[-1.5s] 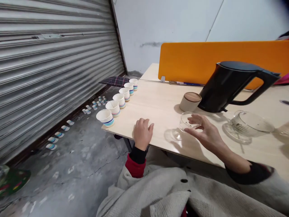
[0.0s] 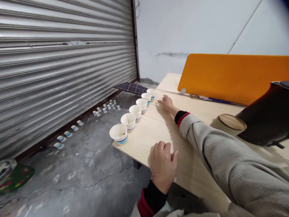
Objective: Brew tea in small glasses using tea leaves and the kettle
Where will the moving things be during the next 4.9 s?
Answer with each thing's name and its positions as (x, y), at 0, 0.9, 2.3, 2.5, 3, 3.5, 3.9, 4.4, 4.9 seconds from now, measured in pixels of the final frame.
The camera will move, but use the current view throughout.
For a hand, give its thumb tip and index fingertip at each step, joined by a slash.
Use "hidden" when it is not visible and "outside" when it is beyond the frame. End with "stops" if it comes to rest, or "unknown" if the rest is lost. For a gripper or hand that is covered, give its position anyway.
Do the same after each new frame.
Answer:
small clear plastic cup: hidden hidden hidden hidden outside (236, 160) (239, 162) (245, 165) (245, 165)
left hand: (174, 152)/(172, 148) (173, 150)/(171, 146) stops
right hand: (157, 101)/(162, 96) (162, 104)/(162, 99) outside unknown

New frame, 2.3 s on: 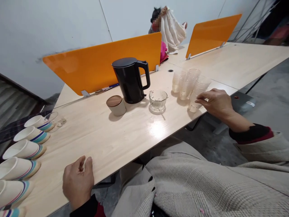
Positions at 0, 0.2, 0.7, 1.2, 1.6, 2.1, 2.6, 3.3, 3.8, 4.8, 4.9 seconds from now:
small clear plastic cup: (202, 89) (203, 88) (147, 114) (125, 127) stops
beige ceramic tea canister: (117, 107) (117, 107) (117, 107) (117, 107) (117, 107) (117, 107) (118, 107) (142, 138) (135, 145) stops
round wooden lid: (114, 101) (114, 101) (114, 101) (114, 101) (114, 101) (114, 101) (115, 100) (141, 132) (132, 144) (153, 122) (153, 122)
left hand: (88, 157)/(87, 159) (88, 158)/(87, 158) (89, 158)/(88, 157) (90, 159)/(89, 158) (89, 159)/(89, 158) (89, 159)/(89, 157) (89, 159)/(89, 157) (127, 156)/(119, 145) (146, 151)/(126, 134) (145, 150)/(123, 136) (145, 150)/(123, 136)
right hand: (198, 100)/(198, 99) (201, 95)/(200, 96) (149, 115)/(149, 118) (125, 131)/(127, 133) (124, 135)/(121, 132) (116, 105)/(119, 93) (112, 106)/(114, 93) (139, 142)/(136, 121) (129, 156)/(129, 129) (152, 126)/(155, 116) (157, 118)/(162, 110)

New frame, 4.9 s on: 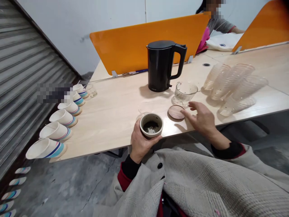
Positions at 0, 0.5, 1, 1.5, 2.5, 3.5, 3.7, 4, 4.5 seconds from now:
beige ceramic tea canister: (151, 127) (152, 124) (153, 129) (154, 130) (154, 132) (151, 127) stops
long golden spoon: hidden (193, 93) (176, 120) (159, 134) (161, 129) (167, 110) (170, 99) (156, 108) (187, 89)
left hand: (161, 135)/(143, 117) (162, 135)/(143, 116) (165, 140)/(143, 119) (164, 141)/(143, 120) (165, 145)/(144, 123) (163, 138)/(142, 119) stops
right hand: (180, 110)/(187, 103) (198, 91)/(195, 91) (191, 116)/(188, 118) (166, 133)/(160, 135) (168, 130)/(168, 136) (177, 102)/(177, 104) (185, 96)/(182, 97) (162, 110)/(157, 111) (201, 87)/(198, 89)

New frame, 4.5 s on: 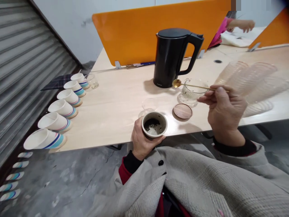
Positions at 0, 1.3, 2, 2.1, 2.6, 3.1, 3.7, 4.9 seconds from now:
beige ceramic tea canister: (154, 126) (159, 129) (160, 130) (160, 130) (159, 129) (140, 129) (139, 86) (142, 86)
round wooden lid: (183, 111) (181, 110) (161, 130) (161, 130) (161, 128) (135, 125) (138, 77) (141, 78)
long golden spoon: (199, 87) (203, 92) stops
left hand: (165, 136)/(146, 117) (170, 141)/(151, 119) (174, 136)/(157, 119) (174, 136)/(157, 118) (170, 132)/(157, 118) (150, 136)/(121, 116) (145, 87)/(136, 77) (143, 90)/(143, 76)
right hand: (217, 87)/(212, 88) (175, 114)/(175, 102) (157, 138)/(151, 121) (157, 137)/(150, 122) (156, 138)/(149, 120) (187, 121)/(175, 105) (174, 118)/(169, 118) (152, 118)/(150, 110)

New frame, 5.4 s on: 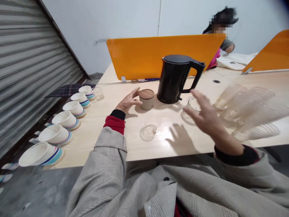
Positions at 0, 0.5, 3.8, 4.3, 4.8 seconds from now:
black electric kettle: (173, 79) hidden (196, 153) (194, 150) hidden
left hand: (143, 104)/(141, 88) (132, 95)/(127, 84) (189, 153)/(184, 133) (196, 154)/(184, 128) (165, 147)/(155, 126)

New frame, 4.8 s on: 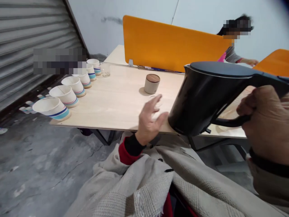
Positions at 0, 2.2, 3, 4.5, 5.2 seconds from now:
black electric kettle: hidden (176, 69) (182, 68) stops
left hand: (168, 112)/(162, 96) (136, 106)/(134, 102) (139, 108)/(137, 102) (141, 109)/(139, 103) (143, 111)/(142, 104)

